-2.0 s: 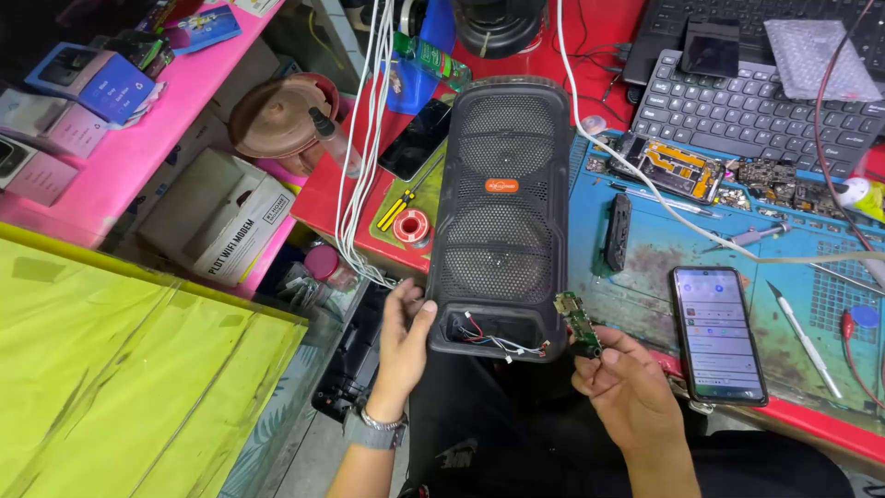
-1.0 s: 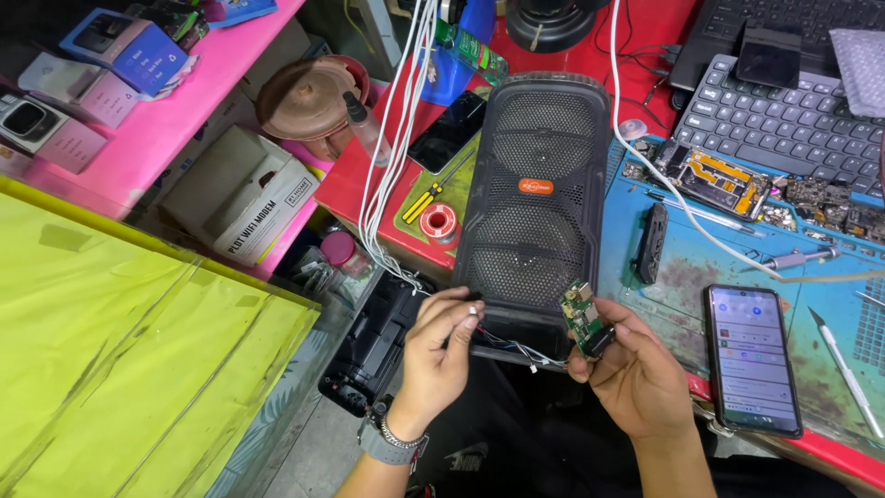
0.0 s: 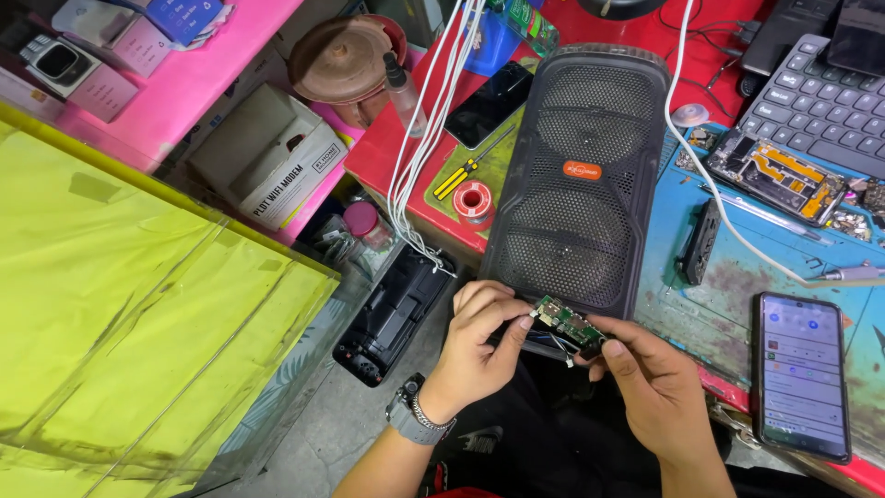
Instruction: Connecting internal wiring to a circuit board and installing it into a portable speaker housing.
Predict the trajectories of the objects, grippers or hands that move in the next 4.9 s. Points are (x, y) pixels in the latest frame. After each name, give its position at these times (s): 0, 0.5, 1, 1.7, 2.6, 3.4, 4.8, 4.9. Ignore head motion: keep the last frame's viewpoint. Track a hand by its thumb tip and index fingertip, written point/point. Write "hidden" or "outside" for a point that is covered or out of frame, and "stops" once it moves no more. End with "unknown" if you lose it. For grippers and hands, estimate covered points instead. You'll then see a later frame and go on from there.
small green circuit board: (568, 326) (562, 331) (559, 331) (598, 332) (615, 327) (594, 351) stops
thin speaker wires with white connectors: (548, 336) (547, 336) (551, 337) (552, 338) (577, 346) (561, 348) (548, 339) (549, 338)
left hand: (530, 319)/(532, 316) (527, 320)/(528, 315) (538, 326)/(534, 323) (545, 340)/(521, 352) (564, 349)/(567, 343) (554, 344)/(557, 338) (560, 344)/(555, 344) (560, 343)/(555, 345)
right hand: (610, 348)/(593, 320) (596, 355)/(583, 327) (582, 359)/(573, 331) (651, 341)/(619, 325) (661, 352)/(639, 330) (634, 380)/(613, 348) (612, 381)/(604, 358) (613, 381)/(605, 358)

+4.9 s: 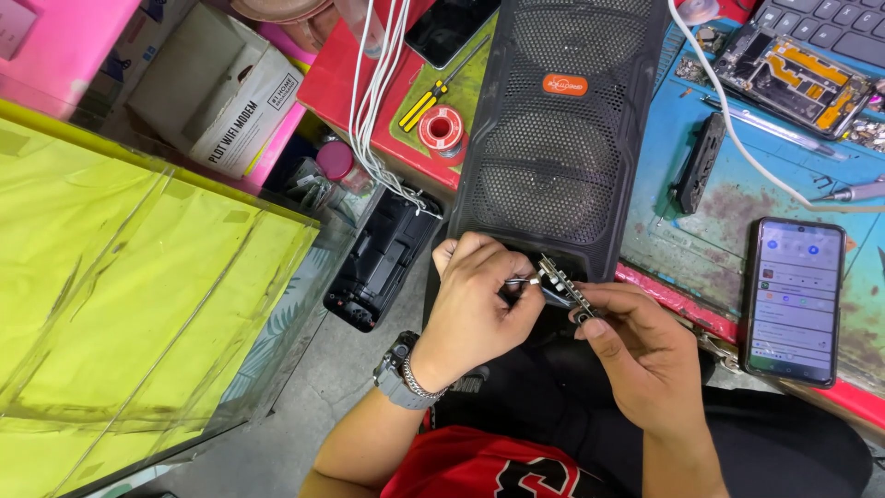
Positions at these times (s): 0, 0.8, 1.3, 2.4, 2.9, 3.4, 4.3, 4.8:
small green circuit board: (566, 288) (563, 297) (563, 294) (581, 278) (574, 274) (576, 272) (584, 267) (580, 278)
thin speaker wires with white connectors: (524, 281) (521, 285) (524, 283) (539, 274) (536, 264) (539, 288) (543, 276) (540, 272)
left hand: (533, 286)/(527, 289) (522, 297)/(546, 238) (531, 291)/(550, 252) (532, 275)/(534, 244) (529, 262)/(535, 249) (516, 267)/(545, 268) (518, 267)/(550, 263) (539, 276)/(536, 277)
right hand: (589, 323)/(582, 299) (599, 327)/(583, 303) (598, 324)/(578, 298) (617, 315)/(605, 287) (605, 310)/(596, 282) (612, 309)/(601, 281) (617, 304)/(605, 281) (608, 316)/(602, 288)

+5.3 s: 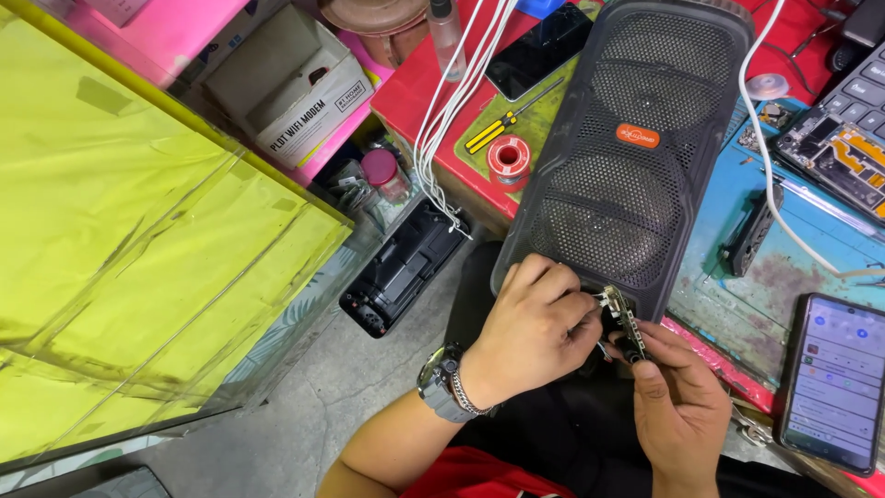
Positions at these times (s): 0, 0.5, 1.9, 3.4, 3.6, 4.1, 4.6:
thin speaker wires with white connectors: (597, 307) (600, 308) (606, 319) (611, 324) (610, 324) (594, 313) (591, 313)
left hand: (594, 310)/(586, 314) (600, 312)/(587, 314) (608, 319)/(608, 314) (610, 311)/(608, 313) (610, 315)/(611, 314) (604, 317)/(610, 306) (600, 324)/(607, 300)
right hand: (644, 363)/(643, 343) (643, 365)/(644, 341) (665, 363)/(658, 335) (648, 371)/(646, 349) (655, 369)/(649, 342) (651, 369)/(645, 342) (642, 375)/(633, 331)

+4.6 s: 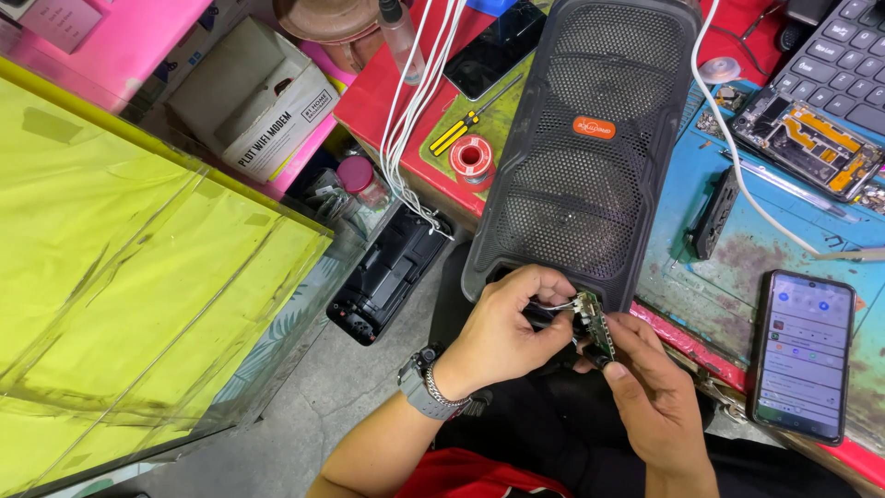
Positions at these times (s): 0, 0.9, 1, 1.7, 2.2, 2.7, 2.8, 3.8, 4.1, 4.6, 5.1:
small green circuit board: (593, 325) (605, 317) (604, 314) (612, 309) (600, 311) stops
thin speaker wires with white connectors: (556, 307) (573, 315) (572, 313) (572, 317) (567, 308) (569, 308) (570, 308) (589, 325) (588, 326) (588, 324) (557, 309)
left hand: (566, 318)/(571, 294) (571, 317)/(577, 274) (567, 317)/(573, 291) (578, 351)/(578, 345) (572, 331)/(576, 322) (566, 327)/(582, 318) (559, 325)/(585, 318) (565, 323)/(588, 319) (562, 323)/(586, 320) (561, 323)/(586, 320) (554, 334)/(537, 333)
right hand: (612, 365)/(601, 322) (640, 351)/(629, 326) (642, 347)/(631, 325) (651, 336)/(638, 317) (645, 329)/(627, 314) (635, 342)/(621, 322) (632, 344)/(620, 323) (625, 348)/(616, 331) (624, 342)/(616, 328) (625, 343)/(617, 326) (630, 345)/(624, 326)

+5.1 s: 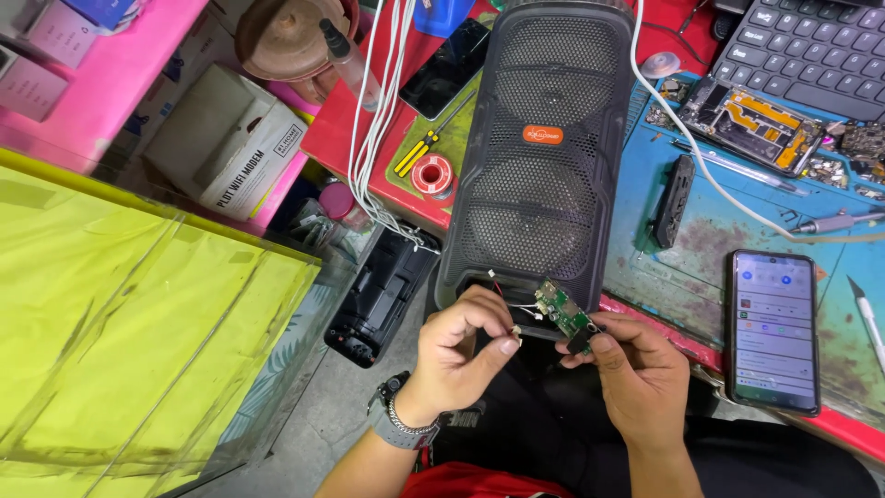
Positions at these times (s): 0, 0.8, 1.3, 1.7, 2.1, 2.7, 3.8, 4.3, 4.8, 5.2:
small green circuit board: (564, 314) (562, 322) (550, 329) (550, 328) (549, 328) (553, 325) (572, 312) (574, 320) (575, 322) (573, 312)
thin speaker wires with white connectors: (514, 313) (523, 317) (520, 315) (522, 314) (522, 313) (519, 315) (537, 315) (550, 325) (555, 327) (547, 320)
left hand: (513, 337)/(498, 338) (534, 345)/(543, 335) (537, 340)/(531, 329) (539, 338)/(531, 327) (540, 337)/(533, 326) (540, 335)/(536, 327) (545, 336)/(548, 328) (550, 339)/(554, 334) (553, 343)/(556, 334) (544, 328)/(551, 316)
right hand: (598, 339)/(592, 320) (590, 357)/(586, 337) (569, 374)/(574, 345) (566, 374)/(571, 344) (564, 374)/(572, 345) (573, 369)/(576, 340) (574, 340)/(583, 304) (572, 333)/(582, 311) (576, 330)/(584, 313) (571, 344)/(587, 304)

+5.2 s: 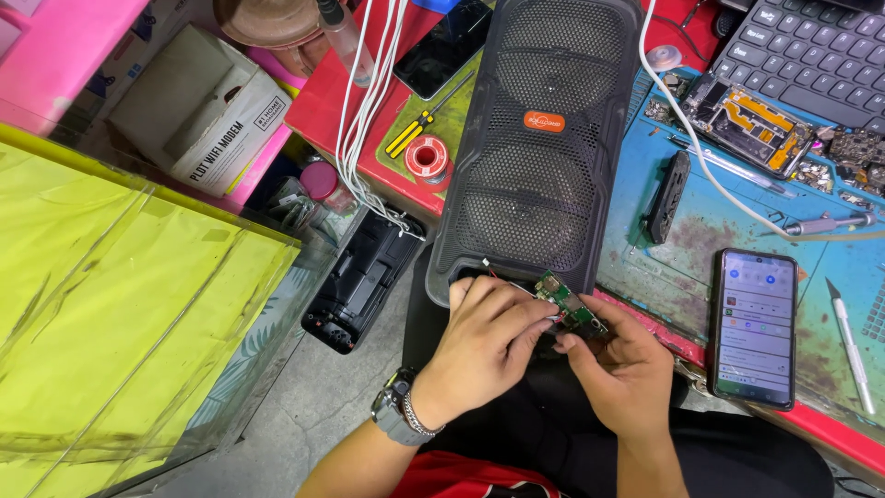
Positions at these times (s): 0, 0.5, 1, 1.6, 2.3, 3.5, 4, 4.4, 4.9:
left hand: (546, 321)/(553, 309) (532, 317)/(545, 316) (532, 319)/(551, 314) (536, 323)/(545, 313) (540, 333)/(534, 339) (544, 336)/(536, 333) stops
right hand: (566, 338)/(584, 298) (585, 325)/(583, 298) (587, 324)/(586, 296) (584, 333)/(586, 307) (572, 346)/(573, 316) (562, 352)/(569, 323) stops

